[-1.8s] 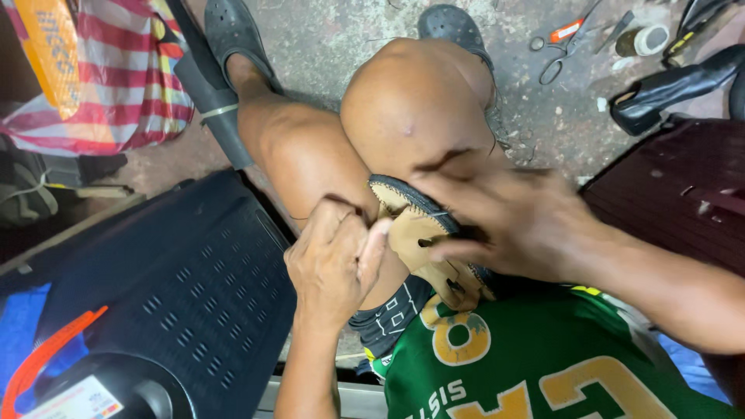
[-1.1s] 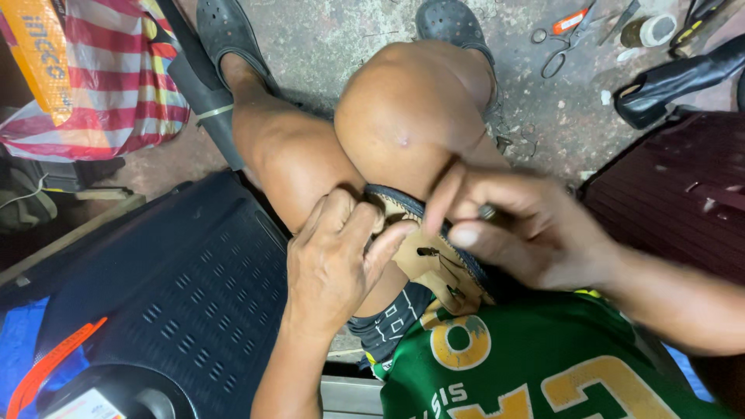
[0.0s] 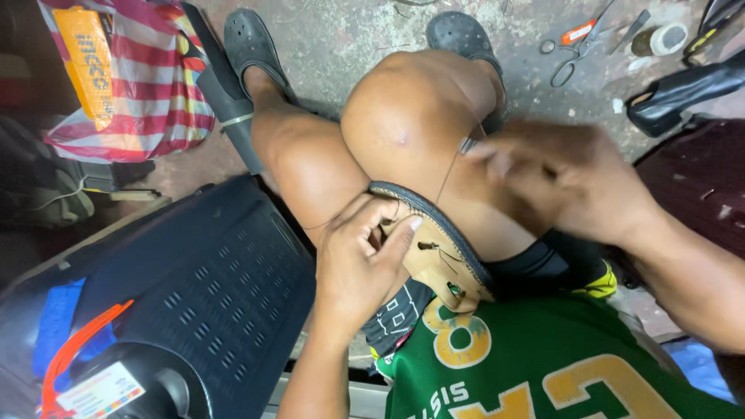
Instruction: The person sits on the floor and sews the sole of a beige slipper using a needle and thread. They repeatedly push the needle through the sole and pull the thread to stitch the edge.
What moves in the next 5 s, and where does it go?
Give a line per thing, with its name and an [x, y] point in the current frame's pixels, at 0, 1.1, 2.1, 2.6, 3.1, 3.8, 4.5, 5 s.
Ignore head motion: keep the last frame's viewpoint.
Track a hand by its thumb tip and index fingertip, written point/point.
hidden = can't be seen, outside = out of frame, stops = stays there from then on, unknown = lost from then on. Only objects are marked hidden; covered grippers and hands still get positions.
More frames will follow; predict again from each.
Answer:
sewing awl needle: [469, 144] hidden [439, 208] [441, 203] [443, 203] [431, 215] [429, 212] [440, 207]
thin black thread: [447, 176] [315, 226] [316, 230] [314, 233] stops
left hand: [415, 221]/[405, 214] [415, 220]/[407, 217] [408, 228]/[397, 221] [415, 236]/[392, 215] [409, 237]/[392, 221] [409, 239]/[393, 220] [408, 230]/[396, 216] [409, 225]/[402, 209]
right hand: [501, 171]/[480, 158] [483, 215]/[437, 196] [456, 212]/[425, 207] [436, 215]/[422, 212] [432, 221]/[420, 215] [431, 226]/[418, 222] [446, 215]/[435, 211] [438, 217]/[439, 207]

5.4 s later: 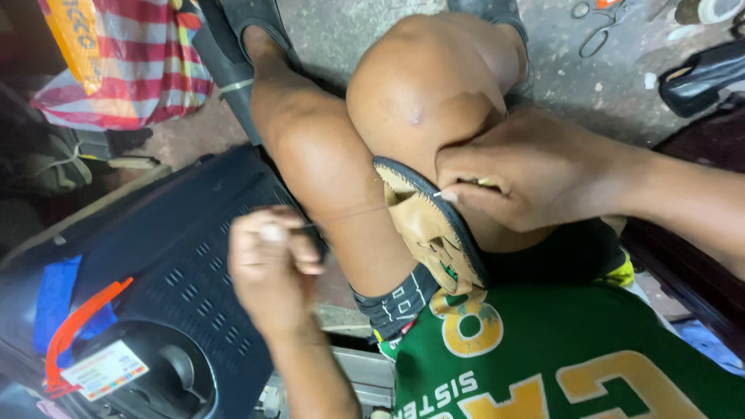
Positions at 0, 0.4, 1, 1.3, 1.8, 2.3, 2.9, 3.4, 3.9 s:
beige slipper with black sole: [432, 226] [431, 224] [433, 220] [432, 226] [429, 223] [433, 226] [433, 224] [452, 242] [433, 232]
sewing awl needle: [463, 187] [471, 176] [474, 162] [470, 163] [463, 172] [445, 182] [473, 156] [470, 168] [466, 200]
thin black thread: [347, 213] [362, 218] [365, 210] hidden hidden hidden [453, 163] [324, 232] [415, 215]
left hand: [282, 225]/[286, 223] [318, 235]/[300, 212] [310, 229]/[317, 231] [367, 182]/[376, 175] [397, 196]/[404, 180] [404, 199]/[405, 187] [398, 189]/[401, 179] [463, 194]/[448, 173] [401, 183]/[400, 163]
right hand: [451, 198]/[457, 188] [473, 184]/[444, 175] [469, 173]/[451, 169] [462, 174]/[449, 170] [454, 188]/[443, 174] [461, 192]/[460, 179] [461, 182]/[504, 145] [485, 175]/[538, 161] [451, 226]/[445, 159]

